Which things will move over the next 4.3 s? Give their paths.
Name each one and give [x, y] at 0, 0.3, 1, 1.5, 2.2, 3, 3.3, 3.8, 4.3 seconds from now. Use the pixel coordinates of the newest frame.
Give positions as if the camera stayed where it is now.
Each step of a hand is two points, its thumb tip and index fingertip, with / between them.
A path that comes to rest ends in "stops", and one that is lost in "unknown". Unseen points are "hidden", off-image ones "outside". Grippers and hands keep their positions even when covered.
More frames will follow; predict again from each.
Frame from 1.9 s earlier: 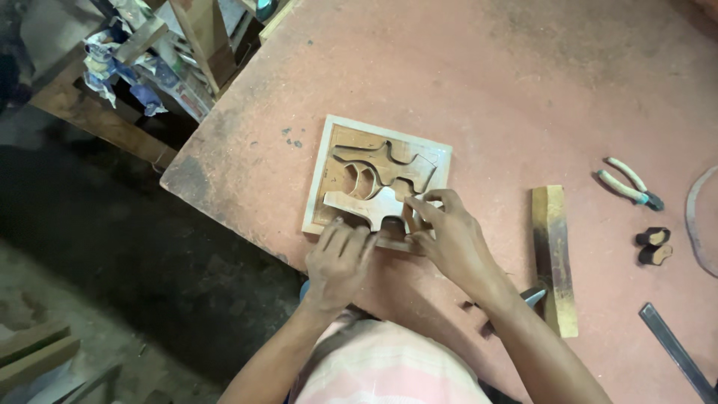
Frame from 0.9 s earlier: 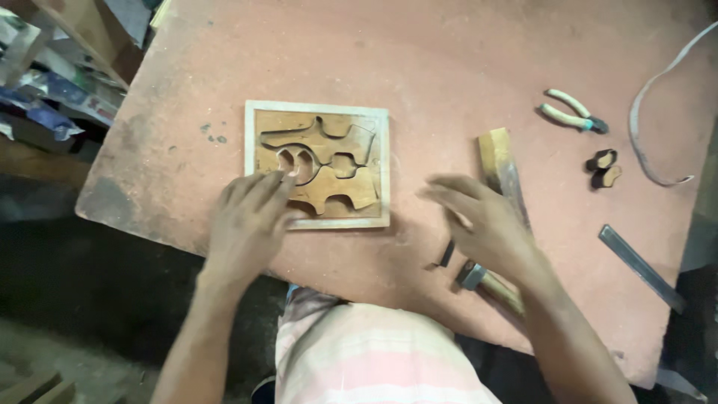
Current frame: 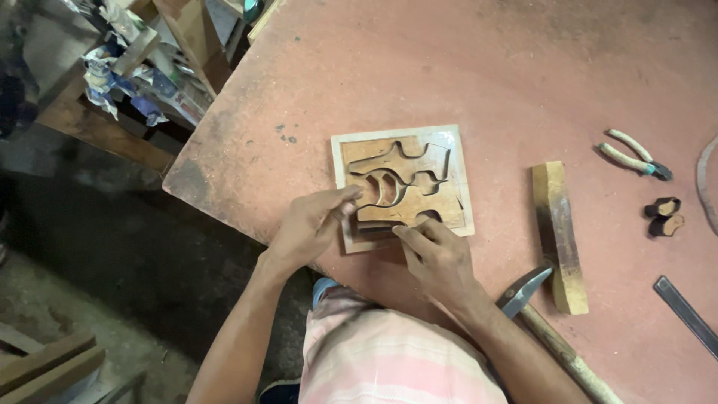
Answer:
long wooden block: [559, 236] [559, 236] [559, 236] [557, 231] [497, 205] [558, 201] [460, 178] [479, 198] [536, 301]
left hand: [346, 208]/[360, 183] [353, 234]/[363, 199] [351, 227]/[367, 211] [360, 225]/[369, 214] [367, 223]/[379, 203] [366, 221]/[382, 204] [369, 222]/[383, 209] [375, 217]/[384, 208] [383, 218]/[390, 201]
right hand: [405, 237]/[397, 226] [398, 233]/[392, 222] [398, 232]/[392, 223] [538, 226]/[571, 221] [462, 204]/[485, 185] [515, 206]/[526, 192] [440, 175]/[449, 154] [473, 197]/[489, 183] [514, 272]/[520, 239]

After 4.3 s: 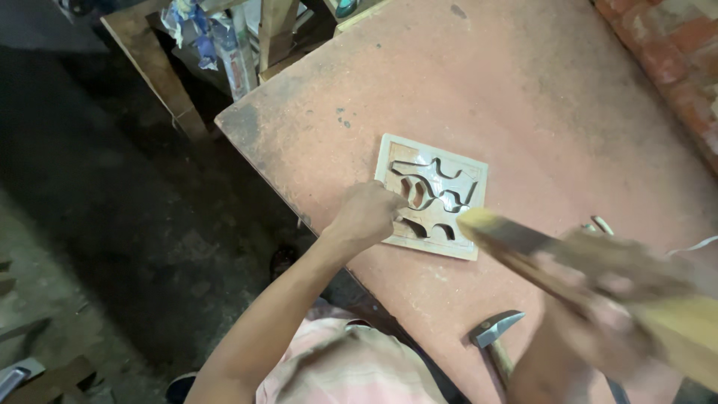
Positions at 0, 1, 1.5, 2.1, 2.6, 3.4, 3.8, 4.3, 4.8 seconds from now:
square wooden die board: [427, 196] [427, 196] [427, 196] [424, 198] [422, 203] [420, 203] [403, 209] [394, 210] [391, 209]
long wooden block: [589, 281] [439, 202] [602, 231] [643, 306] [553, 253] [530, 253] stops
hammer with wooden handle: [492, 330] [492, 330] [492, 330] [492, 330] [492, 330] [492, 330] [493, 329] [429, 245] [449, 236]
left hand: [396, 222]/[406, 209] [358, 251]/[366, 229] [354, 253]/[366, 238] [371, 243]/[383, 224] [395, 226]/[404, 213] [395, 229]/[396, 212] [378, 238]/[378, 224] [370, 247]/[370, 236] [374, 245]/[372, 233]
right hand: [557, 268]/[570, 242] [444, 202]/[462, 192] [602, 265]/[639, 255] [675, 331]/[699, 328] [551, 252]/[566, 243] [507, 235]/[533, 218] [493, 391]/[510, 397] [427, 316]/[427, 324] [446, 312]/[443, 314]

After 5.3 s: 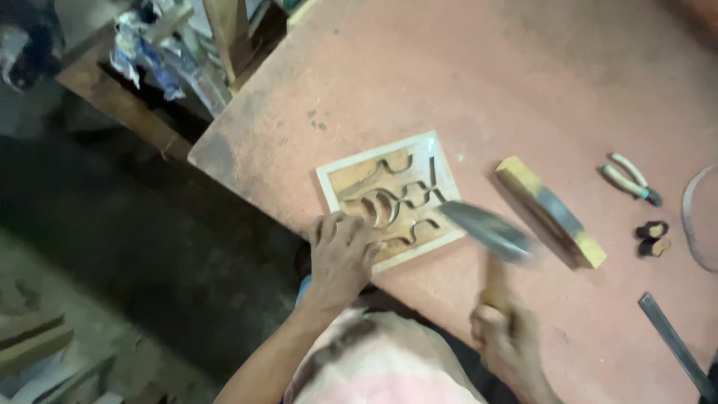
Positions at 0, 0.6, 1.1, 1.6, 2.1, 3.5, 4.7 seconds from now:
square wooden die board: [390, 203] [394, 202] [403, 199] [405, 199] [374, 175] [367, 172] [387, 187]
hammer with wooden handle: [490, 232] [451, 242] [408, 241] [476, 254] [441, 236] [455, 227] [534, 286]
left hand: [375, 250]/[368, 227] [360, 267]/[317, 242] [376, 270]/[328, 236] [375, 285]/[349, 245] [309, 220]/[337, 195] [309, 203]/[323, 176] [355, 244]/[357, 211]
right hand: [486, 301]/[479, 304] [462, 308]/[461, 306] [432, 315]/[441, 320] [473, 323]/[469, 322] [460, 310]/[459, 311] [460, 284]/[464, 290] [550, 346]/[573, 342]

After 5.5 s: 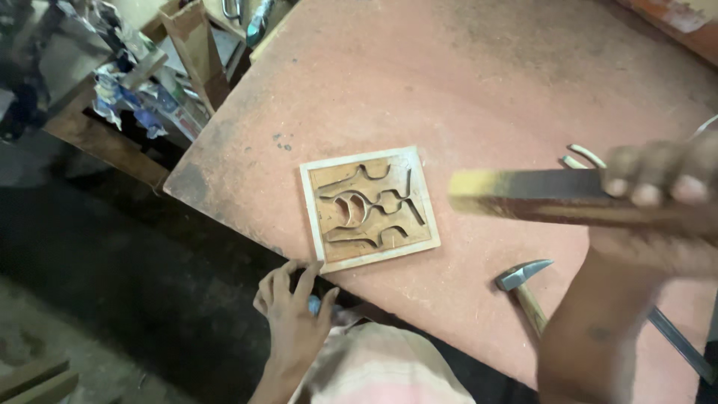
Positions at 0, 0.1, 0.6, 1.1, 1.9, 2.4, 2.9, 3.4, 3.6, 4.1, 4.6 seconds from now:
square wooden die board: [369, 208] [369, 208] [369, 208] [369, 208] [369, 208] [380, 192] [367, 211] [364, 206] stops
shaped plywood insert: [376, 223] [376, 223] [376, 223] [376, 223] [376, 223] [376, 223] [376, 223] [376, 223] [376, 223] [376, 223] [377, 239]
long wooden block: [600, 200] [583, 207] [501, 196] [379, 206] [477, 206] stops
cutting pliers with pale handles: [586, 160] [586, 160] [586, 160] [586, 160] [590, 170] [513, 130] [354, 199] [337, 213] [342, 215] [353, 213] [350, 194]
left hand: [333, 296]/[319, 264] [331, 294]/[320, 265] [335, 276]/[346, 251] [336, 284]/[347, 256] [338, 266]/[336, 225] [381, 260]/[376, 226] [338, 289]/[338, 250] [327, 272]/[322, 247] [323, 273]/[321, 248] [321, 276]/[323, 247] [322, 267]/[321, 244]
right hand: [653, 208]/[688, 178] [608, 216]/[639, 191] [504, 229]/[484, 197] [336, 212]/[351, 199] [574, 179]/[570, 140] [542, 98]/[517, 105] [377, 187]/[354, 174] [337, 210]/[325, 182] [343, 214]/[329, 186] [356, 194]/[331, 185] [359, 164]/[337, 153]

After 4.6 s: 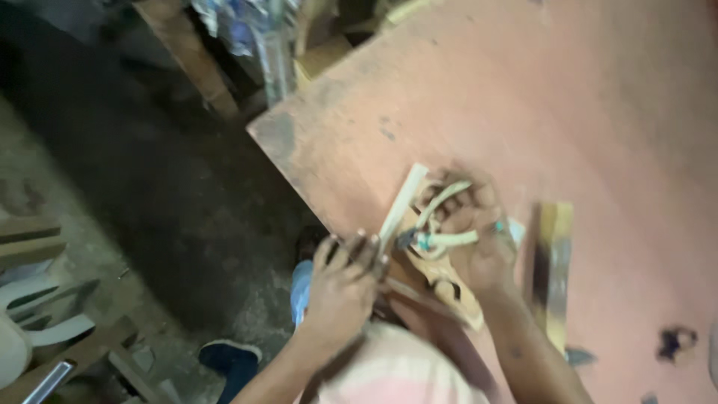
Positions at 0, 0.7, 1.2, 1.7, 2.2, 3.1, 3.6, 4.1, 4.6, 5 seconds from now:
square wooden die board: [449, 241] [439, 251] [422, 197] [453, 241] stops
shaped plywood insert: [442, 275] [475, 244] stops
long wooden block: [553, 275] [553, 275] [553, 275] [553, 275] [553, 275] [553, 275] [553, 275] [553, 275] [553, 275] [563, 294]
cutting pliers with pale handles: [442, 224] [602, 283] stops
small dark steel ring: [673, 351] [673, 351] [673, 351] [587, 396] [439, 350] [431, 336] [427, 280] [424, 250] [441, 264] [454, 274]
small wooden plug: [684, 360] [684, 360] [684, 360] [595, 399] [444, 362] [441, 351] [472, 329] [492, 353] [530, 330] [530, 330]
left hand: [375, 279]/[383, 256] [388, 303]/[416, 249] [417, 261]/[415, 221] [475, 359]/[477, 333] [439, 362]/[443, 348] [435, 355]/[430, 340] [430, 290]/[443, 271] [423, 264]/[419, 245] [432, 275]/[440, 268] [439, 286]/[445, 279]
right hand: [496, 219]/[459, 184] [559, 365]/[595, 356] [659, 378]/[703, 385] [571, 360]/[595, 364] [433, 370]/[441, 349] [442, 360]/[445, 353] [445, 338]/[471, 320] [504, 354]/[475, 343] [520, 336]/[554, 330] [554, 327]/[534, 319]

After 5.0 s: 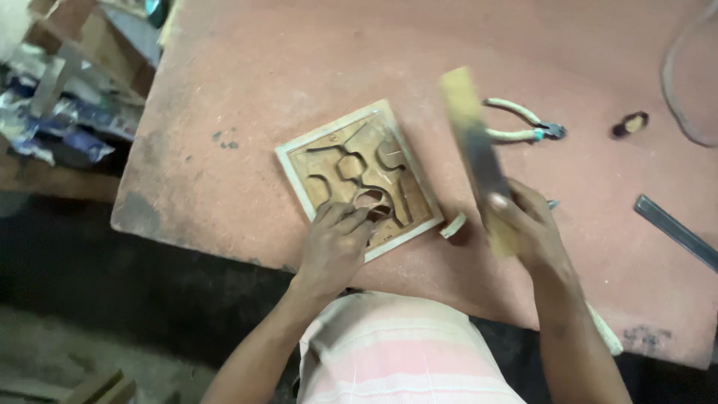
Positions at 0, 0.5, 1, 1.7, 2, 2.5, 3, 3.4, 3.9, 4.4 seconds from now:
long wooden block: [481, 163] [496, 259] [469, 255] [461, 253] [457, 251] [437, 245] [424, 244] [590, 297] [553, 317] [560, 311]
small dark steel ring: [378, 213] [392, 233] [384, 214] [373, 223] [374, 221] [374, 218] [371, 217] [382, 218] stops
small wooden plug: [453, 227] [453, 227] [453, 227] [453, 227] [453, 227] [453, 227] [453, 227] [458, 224] [440, 300] [448, 292]
left hand: [371, 233]/[371, 223] [372, 259]/[376, 241] [378, 232]/[375, 225] [382, 229]/[362, 210] [379, 227]/[363, 208] [381, 228]/[366, 203] [380, 226]/[364, 198] [451, 247]/[449, 217] [441, 251]/[453, 226] [453, 294]/[446, 266]
right hand: [493, 197]/[482, 200] [482, 304]/[483, 274] [466, 303]/[484, 257] [459, 303]/[486, 256] [456, 298]/[486, 254] [450, 299]/[461, 254] [439, 291]/[450, 242] [544, 296]/[566, 277] [499, 289]/[525, 290] [503, 290]/[523, 287]

